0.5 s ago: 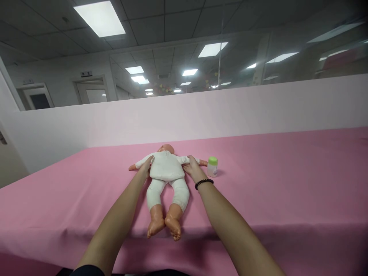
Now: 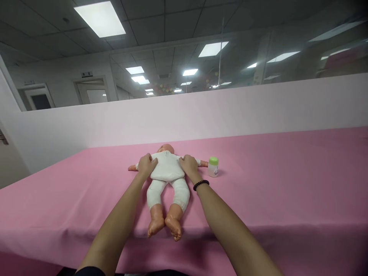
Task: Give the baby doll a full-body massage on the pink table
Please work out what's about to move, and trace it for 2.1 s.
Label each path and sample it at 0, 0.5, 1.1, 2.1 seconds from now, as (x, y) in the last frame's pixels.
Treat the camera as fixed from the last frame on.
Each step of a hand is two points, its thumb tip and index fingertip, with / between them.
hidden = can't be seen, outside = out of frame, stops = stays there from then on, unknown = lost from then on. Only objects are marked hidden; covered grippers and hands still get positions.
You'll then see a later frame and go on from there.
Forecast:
left hand: (156, 159)/(153, 159) (162, 158)/(163, 158) (163, 165)/(164, 167) (165, 171)/(166, 172)
right hand: (181, 158)/(180, 160) (171, 159)/(169, 158) (170, 164)/(169, 166) (169, 171)/(169, 171)

